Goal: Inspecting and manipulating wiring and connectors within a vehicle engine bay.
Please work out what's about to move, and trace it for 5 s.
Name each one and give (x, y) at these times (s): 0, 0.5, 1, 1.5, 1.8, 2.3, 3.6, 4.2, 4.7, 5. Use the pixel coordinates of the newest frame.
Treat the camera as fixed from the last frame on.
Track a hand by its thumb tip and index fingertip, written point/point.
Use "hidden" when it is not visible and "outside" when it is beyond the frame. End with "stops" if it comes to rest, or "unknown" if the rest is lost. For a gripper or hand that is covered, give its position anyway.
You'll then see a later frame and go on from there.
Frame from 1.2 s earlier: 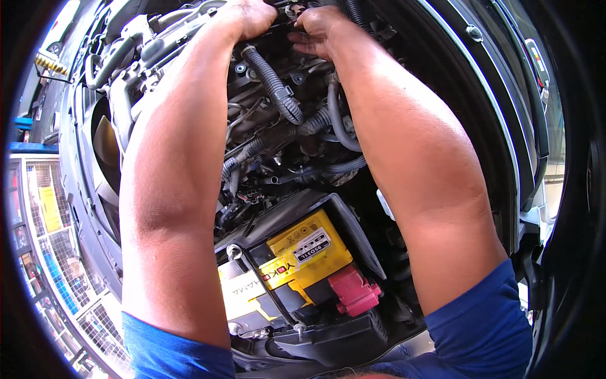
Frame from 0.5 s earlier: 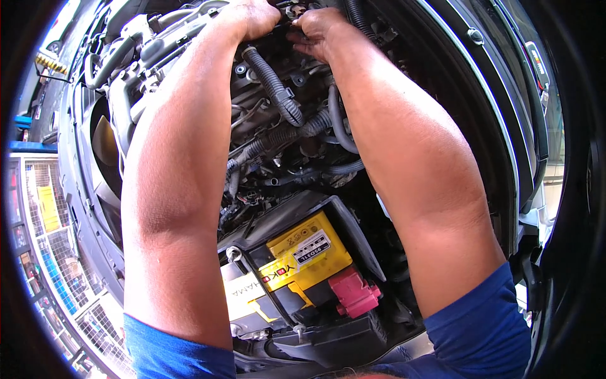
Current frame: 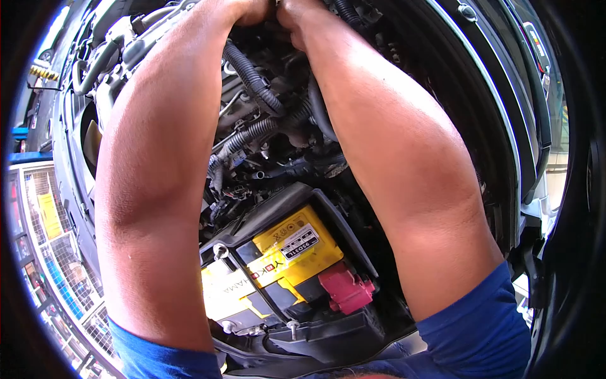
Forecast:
left hand: (261, 5)/(262, 2) (246, 14)/(246, 11) (261, 8)/(263, 4) (260, 2)/outside (251, 8)/(255, 3) (255, 5)/outside outside outside outside outside
right hand: (283, 3)/(277, 10) (275, 7)/(278, 20) (278, 8)/(278, 17) (280, 2)/(274, 4) (281, 4)/(273, 4) (279, 4)/(267, 1) outside outside outside (277, 0)/(277, 2)

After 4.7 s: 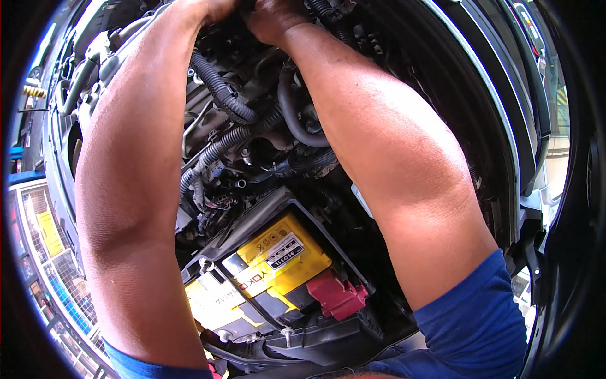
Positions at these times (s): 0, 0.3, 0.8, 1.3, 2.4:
left hand: outside (217, 3)/outside outside outside outside

